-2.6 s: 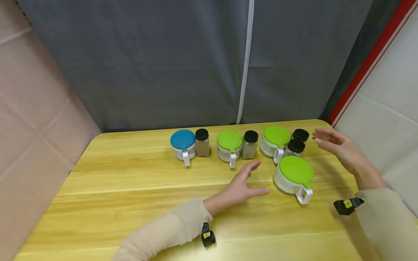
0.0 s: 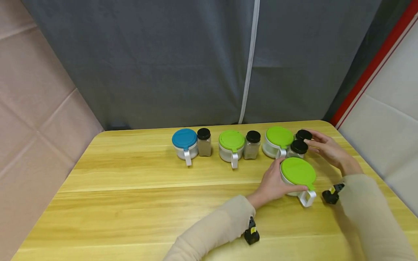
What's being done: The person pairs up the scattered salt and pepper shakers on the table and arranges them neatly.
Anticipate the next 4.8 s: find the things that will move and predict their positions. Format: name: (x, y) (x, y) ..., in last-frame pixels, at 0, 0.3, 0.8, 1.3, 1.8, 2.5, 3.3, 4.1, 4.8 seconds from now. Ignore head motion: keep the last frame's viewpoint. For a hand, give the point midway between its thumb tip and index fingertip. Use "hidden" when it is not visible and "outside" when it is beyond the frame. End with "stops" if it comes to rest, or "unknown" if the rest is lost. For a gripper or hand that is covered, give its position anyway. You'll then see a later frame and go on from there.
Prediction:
green-lidded seasoning pot: (297, 177) (295, 178) (293, 181) (290, 184) (283, 189) (273, 194) (257, 197) (245, 197) (236, 197)
black-capped glass shaker: (302, 138) (302, 138) (305, 139) (311, 147) (317, 151) (319, 159) (308, 170) (287, 181) (273, 185)
left hand: (298, 172) (296, 173) (294, 177) (290, 179) (282, 185) (272, 192) (257, 194) (244, 195) (234, 195)
right hand: (306, 135) (305, 136) (309, 136) (318, 137) (326, 140) (329, 150) (317, 162) (296, 172) (281, 176)

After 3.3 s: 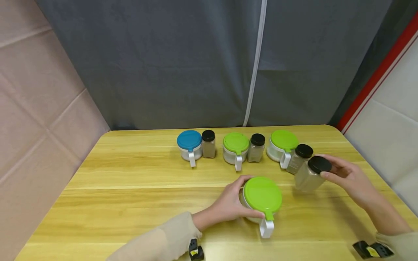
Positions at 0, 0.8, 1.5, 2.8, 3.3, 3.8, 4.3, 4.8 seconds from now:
green-lidded seasoning pot: (261, 199) (249, 199) (239, 199) (220, 199) (214, 199) (209, 198) (202, 195) (197, 191)
black-capped glass shaker: (312, 174) (291, 184) (277, 188) (259, 193) (250, 194) (243, 193) (236, 189) (231, 185)
left hand: (261, 197) (248, 197) (238, 197) (218, 198) (212, 199) (207, 197) (199, 194) (193, 189)
right hand: (322, 166) (300, 175) (285, 179) (263, 184) (255, 185) (247, 184) (239, 180) (233, 177)

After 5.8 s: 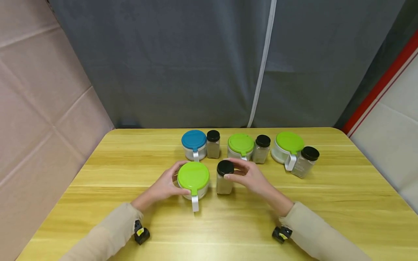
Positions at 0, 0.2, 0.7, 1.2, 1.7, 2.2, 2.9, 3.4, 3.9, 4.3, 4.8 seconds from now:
black-capped glass shaker: (225, 178) (222, 176) (218, 174) (216, 174) stops
left hand: (189, 178) (189, 176) (188, 175) (188, 174) (187, 173) (186, 172) (185, 168) (185, 158) (196, 160) (204, 163) (210, 167)
right hand: (225, 169) (222, 168) (217, 166) (214, 166) (213, 166) (211, 166) (211, 166) (218, 162) (227, 160) (236, 160) (245, 162)

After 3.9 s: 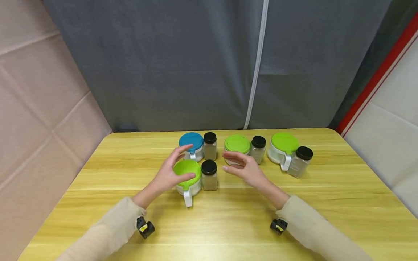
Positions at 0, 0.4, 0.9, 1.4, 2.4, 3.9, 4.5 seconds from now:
left hand: (192, 161) (201, 164) (207, 167) (215, 172) (230, 181) (247, 187) (253, 187)
right hand: (224, 160) (232, 161) (241, 162) (249, 162) (264, 163) (281, 164) (288, 165)

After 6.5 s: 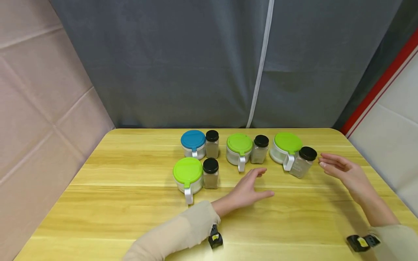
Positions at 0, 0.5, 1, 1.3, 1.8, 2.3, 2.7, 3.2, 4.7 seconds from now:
green-lidded seasoning pot: (286, 148) (286, 148) (286, 148) (286, 148) (287, 148) (287, 148) (289, 148) (289, 148) (295, 156)
black-capped glass shaker: (303, 162) (303, 162) (303, 162) (303, 162) (303, 162) (303, 161) (306, 161) (313, 161) (317, 161)
left hand: (271, 181) (275, 175) (280, 166) (280, 160) (281, 151) (282, 150) (283, 150) (283, 143) (295, 151)
right hand: (326, 162) (325, 161) (320, 161) (319, 160) (317, 159) (312, 156) (316, 156) (323, 157) (325, 157)

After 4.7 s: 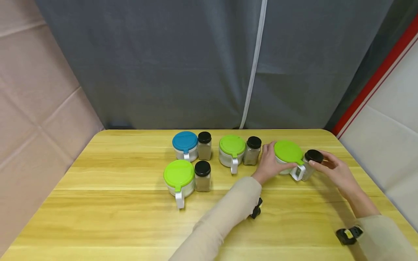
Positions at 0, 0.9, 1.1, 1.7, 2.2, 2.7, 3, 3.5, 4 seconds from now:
green-lidded seasoning pot: (287, 157) (286, 162) (287, 164) (288, 172) (281, 173) (276, 178) (272, 182) (266, 183) (261, 188)
black-capped glass shaker: (310, 164) (310, 165) (312, 166) (317, 172) (317, 175) (316, 177) (312, 178) (307, 180) (301, 184)
left hand: (288, 153) (287, 157) (288, 159) (288, 167) (280, 168) (274, 173) (271, 177) (265, 178) (259, 182)
right hand: (317, 158) (317, 159) (319, 159) (327, 163) (328, 166) (326, 169) (323, 170) (318, 172) (310, 176)

